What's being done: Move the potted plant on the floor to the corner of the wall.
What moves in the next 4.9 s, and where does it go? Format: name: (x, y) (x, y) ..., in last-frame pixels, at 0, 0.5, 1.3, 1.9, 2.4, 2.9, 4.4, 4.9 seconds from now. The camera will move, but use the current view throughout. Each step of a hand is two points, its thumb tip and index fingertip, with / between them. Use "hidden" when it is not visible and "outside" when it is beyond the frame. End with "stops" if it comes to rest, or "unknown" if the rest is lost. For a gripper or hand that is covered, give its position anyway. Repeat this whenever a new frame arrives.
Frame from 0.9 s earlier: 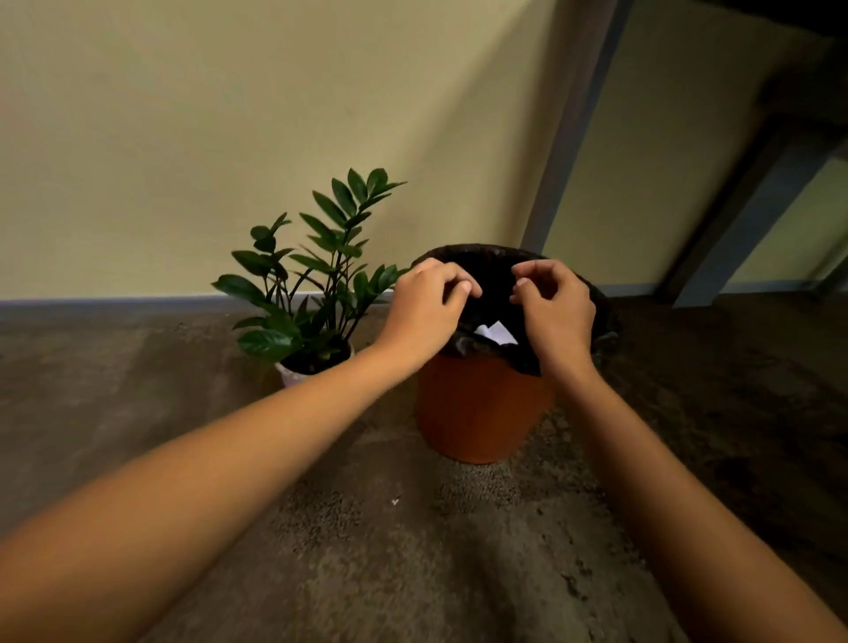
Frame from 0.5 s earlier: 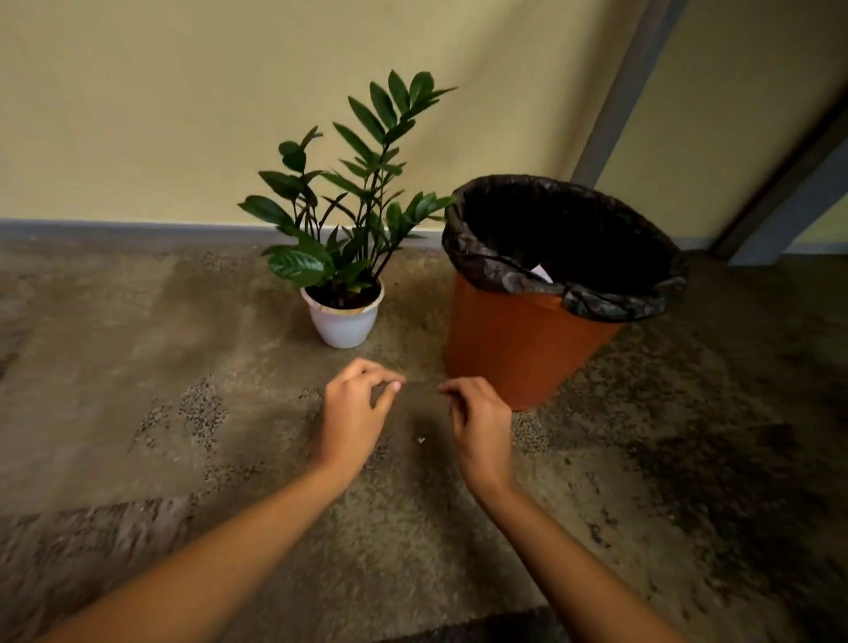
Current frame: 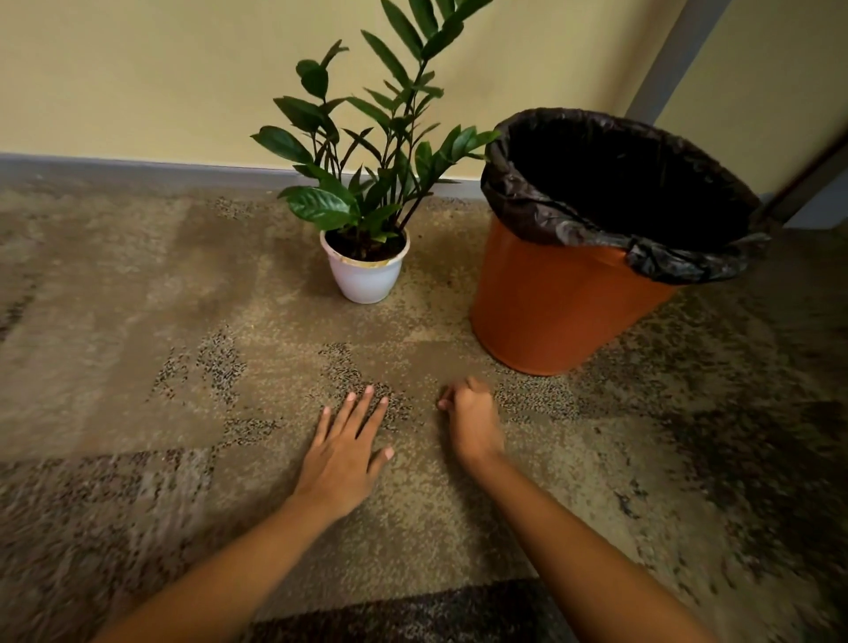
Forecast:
green plant in white pot: (366, 202) (366, 202) (366, 202) (366, 202) (366, 202) (364, 202) outside outside
left hand: (390, 442)/(379, 389) (388, 449)/(376, 398) (362, 383)/(363, 368) (295, 266)/(310, 282) (286, 251)/(295, 257) (325, 253)/(331, 242) outside unknown
right hand: (454, 398)/(448, 393) (481, 378)/(474, 387) (662, 142)/(641, 131) (424, 234)/(413, 224) (421, 266)/(433, 256) (400, 252)/(396, 249) outside outside

